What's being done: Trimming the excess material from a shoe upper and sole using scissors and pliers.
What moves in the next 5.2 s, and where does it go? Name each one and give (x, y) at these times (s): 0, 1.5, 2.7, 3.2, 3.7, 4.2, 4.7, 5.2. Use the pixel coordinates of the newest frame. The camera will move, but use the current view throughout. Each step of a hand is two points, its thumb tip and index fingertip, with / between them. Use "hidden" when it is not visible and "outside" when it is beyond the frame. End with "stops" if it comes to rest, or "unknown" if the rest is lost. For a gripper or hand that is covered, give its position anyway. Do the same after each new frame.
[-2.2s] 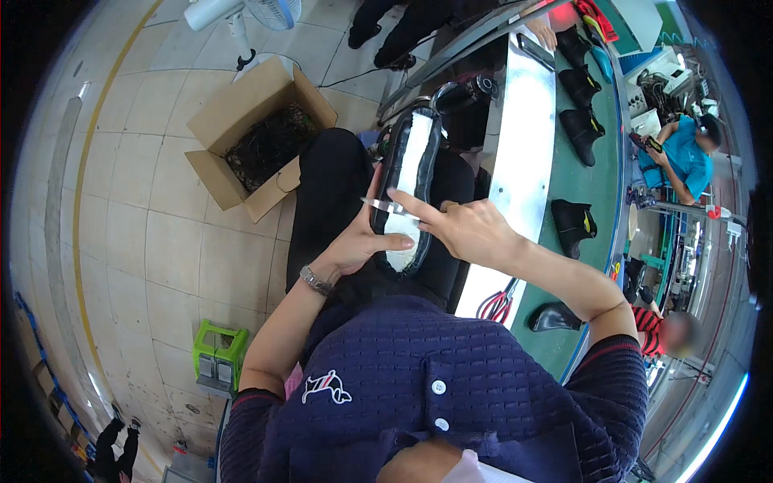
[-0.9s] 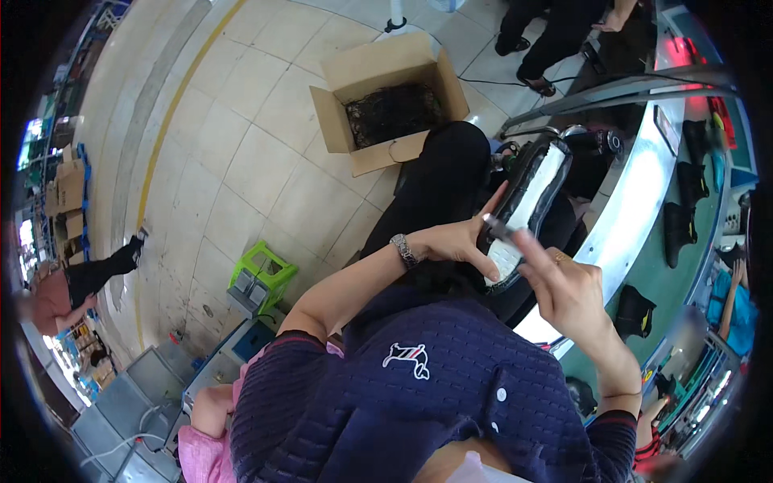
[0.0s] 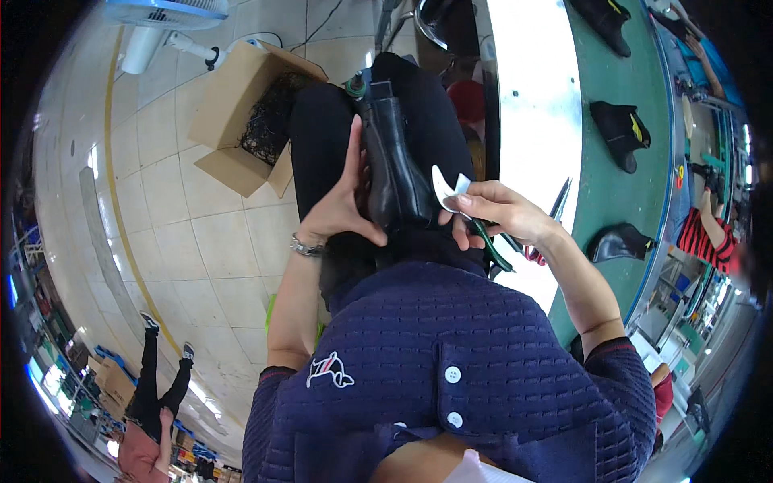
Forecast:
black ankle boot: (394, 163) (374, 182) (609, 35) stops
black ankle boot: (620, 132) (620, 132) (629, 151) (631, 167) (405, 128) (344, 156) (386, 128) (385, 121)
green-handled lasting pliers: (469, 217) (555, 184) (555, 184) (555, 184) (555, 184) (543, 174) (466, 104) (415, 75)
black zip tie: hidden hidden hidden hidden hidden (327, 113) (369, 88) (363, 88)
left hand: (390, 239)/(354, 117) (416, 51)/(466, 136) (386, 86)/(404, 81) (503, 166)/(529, 80) (411, 198)/(379, 90) (325, 119)/(338, 120) (356, 94)/(338, 67) (348, 66)/(345, 49)
right hand: (455, 198)/(447, 220) (490, 200)/(505, 132) (609, 113)/(614, 116) (667, 161)/(655, 174) (495, 72)/(477, 55) (539, 181)/(554, 166) (478, 129)/(468, 86) (419, 102)/(413, 58)

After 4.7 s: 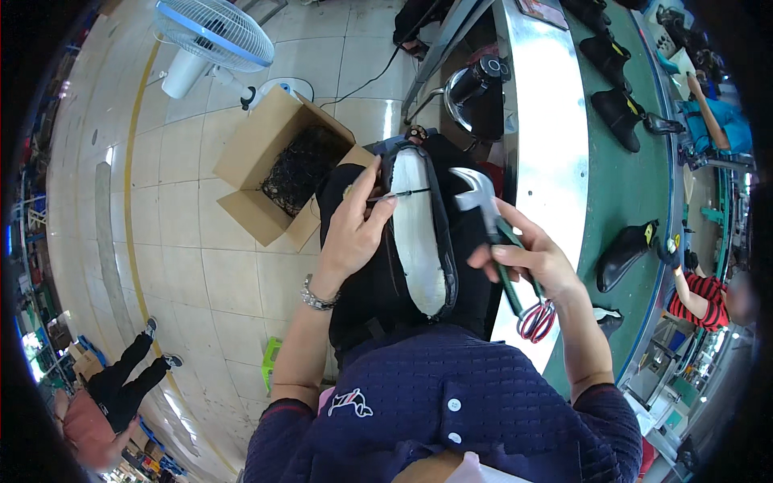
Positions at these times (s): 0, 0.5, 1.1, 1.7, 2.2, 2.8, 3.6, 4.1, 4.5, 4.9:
black ankle boot: (419, 232) (420, 229) (423, 233) (417, 236) (412, 231) (407, 236) (411, 230) (414, 230) (414, 230) (474, 179)
green-handled lasting pliers: (493, 227) (455, 196) (435, 160) (434, 140) (489, 189) (543, 232) (543, 232) (543, 232) (543, 232) (544, 224)
red-handled scissors: (537, 314) (537, 314) (537, 314) (537, 314) (537, 314) (545, 307) (468, 282) (475, 300) (562, 281) (571, 292)
black zip tie: (408, 192) (405, 195) (413, 194) (403, 192) (399, 188) (395, 189) (405, 189) (261, 235) hidden hidden
left hand: (399, 199)/(381, 162) (394, 171)/(392, 151) (380, 194)/(399, 159) (384, 175)/(389, 158) (382, 168)/(382, 132) (382, 166)/(389, 123) (391, 194)/(387, 192) (228, 259)/(241, 236) (277, 180)/(255, 161) (491, 180)/(490, 151)
right hand: (499, 250)/(494, 198) (453, 219)/(450, 168) (453, 185)/(442, 128) (441, 184)/(433, 122) (486, 221)/(496, 172) (534, 313)/(548, 312) (461, 272)/(444, 302) (448, 292)/(446, 289) (548, 283)/(561, 282) (535, 232)/(556, 226)

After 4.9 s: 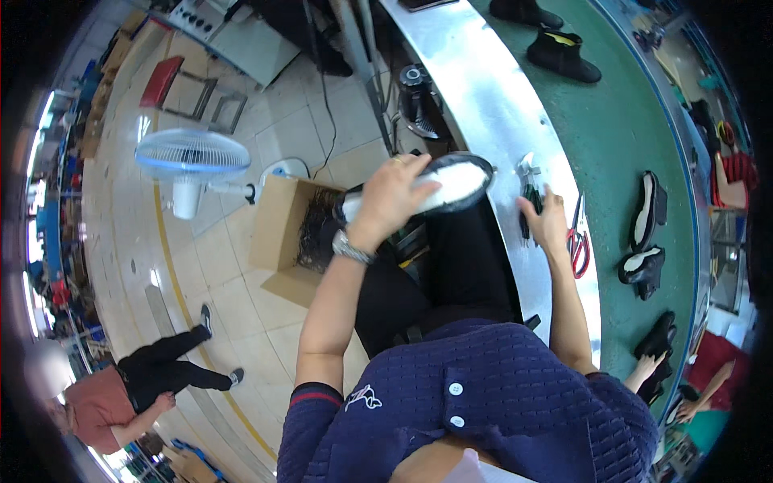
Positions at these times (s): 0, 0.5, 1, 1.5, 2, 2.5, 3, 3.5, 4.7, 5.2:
black ankle boot: (429, 190) (401, 165) (413, 175) (402, 177) (402, 179) (406, 174) (411, 172) (408, 176) (385, 259) (387, 262)
green-handled lasting pliers: (530, 193) (483, 168) (447, 168) (426, 138) (433, 132) (409, 158) (401, 179) (384, 192) (372, 290) (347, 226)
left hand: (436, 185)/(428, 160) (388, 127)/(375, 131) (430, 197)/(408, 155) (426, 191)/(405, 157) (427, 187)/(407, 158) (429, 186)/(414, 172) (407, 206)/(387, 175) (390, 222)/(346, 176) (346, 262)/(369, 240) (367, 262)/(363, 233)
right hand: (528, 204)/(548, 188) (484, 179)/(474, 146) (457, 189)/(451, 151) (442, 147)/(426, 112) (437, 146)/(427, 104) (432, 170)/(407, 131) (426, 189)/(403, 147) (407, 205)/(386, 160) (409, 301)/(371, 272) (384, 232)/(335, 217)

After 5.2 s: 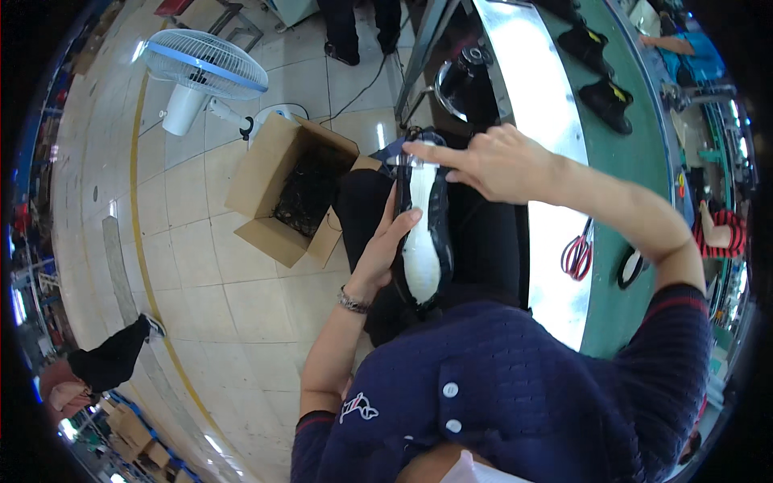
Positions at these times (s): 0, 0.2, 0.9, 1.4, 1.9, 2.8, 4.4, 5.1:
black ankle boot: (423, 220) (424, 215) (426, 211) (420, 202) (413, 206) (420, 192) (595, 66) (595, 66)
black ankle boot: hidden hidden hidden hidden hidden hidden (639, 170) (405, 196)
green-handled lasting pliers: (429, 162) (430, 187) (421, 205) (412, 269) (413, 263) (550, 192) (547, 198) (547, 198)
left hand: (418, 212)/(402, 183) (421, 215)/(407, 183) (396, 230)/(405, 209) (439, 284)/(430, 253) (439, 282)/(436, 255) (486, 269)/(448, 166) (553, 208)/(565, 115) (427, 260)/(396, 196)
right hand: (450, 183)/(404, 151) (445, 201)/(405, 165) (449, 231)/(411, 193) (459, 268)/(404, 245) (456, 267)/(411, 239) (532, 234)/(545, 193) (679, 135)/(666, 151) (546, 223)/(570, 217)

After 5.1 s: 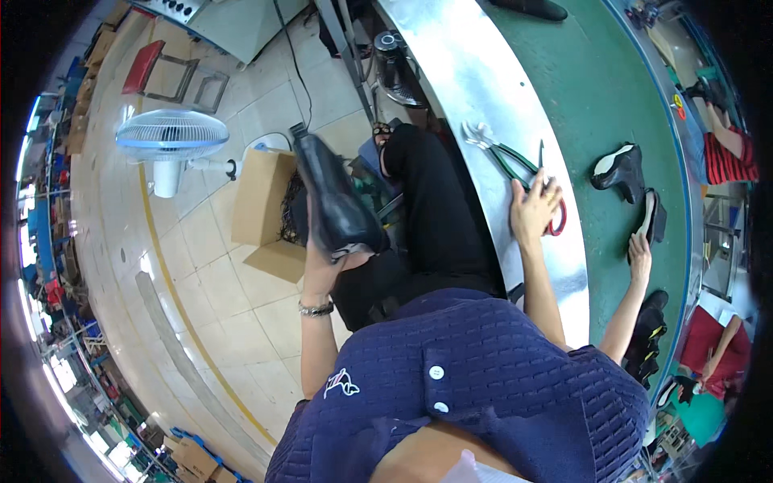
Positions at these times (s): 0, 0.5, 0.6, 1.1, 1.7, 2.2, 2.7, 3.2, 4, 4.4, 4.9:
black ankle boot: (336, 199) (344, 225) (354, 216) (376, 206) (378, 202) (377, 203) (375, 204) (371, 208) (371, 210) (364, 216) (362, 214)
green-handled lasting pliers: (498, 151) (484, 128) (487, 131) (365, 175) (372, 166) (336, 144) (324, 139) (484, 107) (490, 115) stops
red-handled scissors: (550, 199) (550, 199) (550, 199) (550, 199) (550, 199) (550, 199) (550, 199) (550, 199) (550, 199) (550, 199) (547, 174)
black zip tie: hidden (321, 193) (325, 176) (339, 181) (343, 179) (343, 176) (342, 172) (339, 175) (342, 183) (336, 185) (332, 182)
left hand: (368, 254)/(331, 201) (324, 212)/(334, 204) (334, 195)/(345, 191) (328, 168)/(311, 156) (323, 176)/(321, 157) (324, 177)/(321, 156) (317, 168)/(304, 160) (320, 151)/(323, 133) (329, 144)/(337, 143) (333, 151)/(333, 143) (319, 181)/(305, 148)
right hand: (520, 186)/(548, 173) (492, 139)/(498, 118) (490, 134)/(495, 119) (382, 185)/(371, 150) (386, 180)/(364, 144) (363, 145)/(324, 112) (351, 159)/(315, 126) (487, 131)/(487, 98) (353, 153)/(348, 145) (384, 159)/(374, 142) (544, 191)/(546, 181)

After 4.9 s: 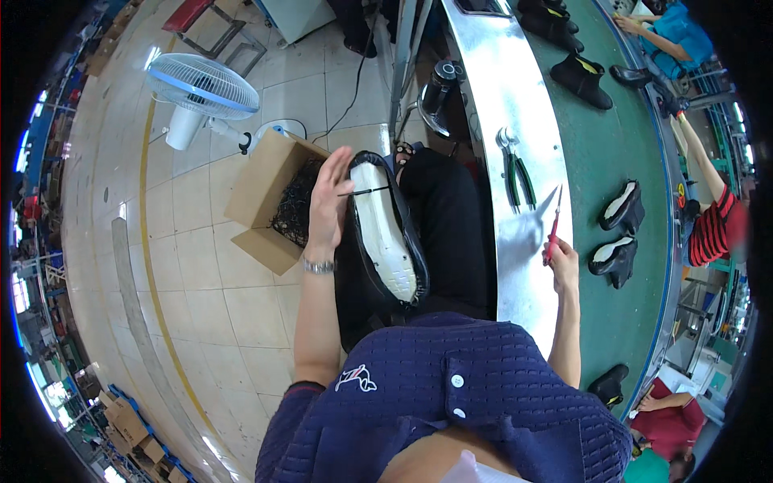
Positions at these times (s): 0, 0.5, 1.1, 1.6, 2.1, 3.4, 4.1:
black ankle boot: (386, 229) (389, 228) (398, 221) (405, 224) (433, 197) (427, 162) (422, 163)
green-handled lasting pliers: (513, 167) (513, 167) (513, 167) (513, 167) (513, 167) (473, 173) (456, 144)
red-handled scissors: (553, 232) (438, 260) (430, 257) (467, 222) (559, 208) (562, 216) (562, 216)
left hand: (358, 187)/(349, 150) (364, 190)/(360, 188) (379, 193)/(374, 188) (270, 203)/(238, 188) (460, 193)/(459, 169) (442, 189)/(437, 139) (447, 188)/(440, 148)
right hand: (546, 246)/(549, 237) (451, 263)/(433, 283) (449, 234)/(436, 266) (498, 205)/(461, 220) (542, 217)/(546, 220) (470, 190)/(471, 158) (476, 169)/(473, 130)

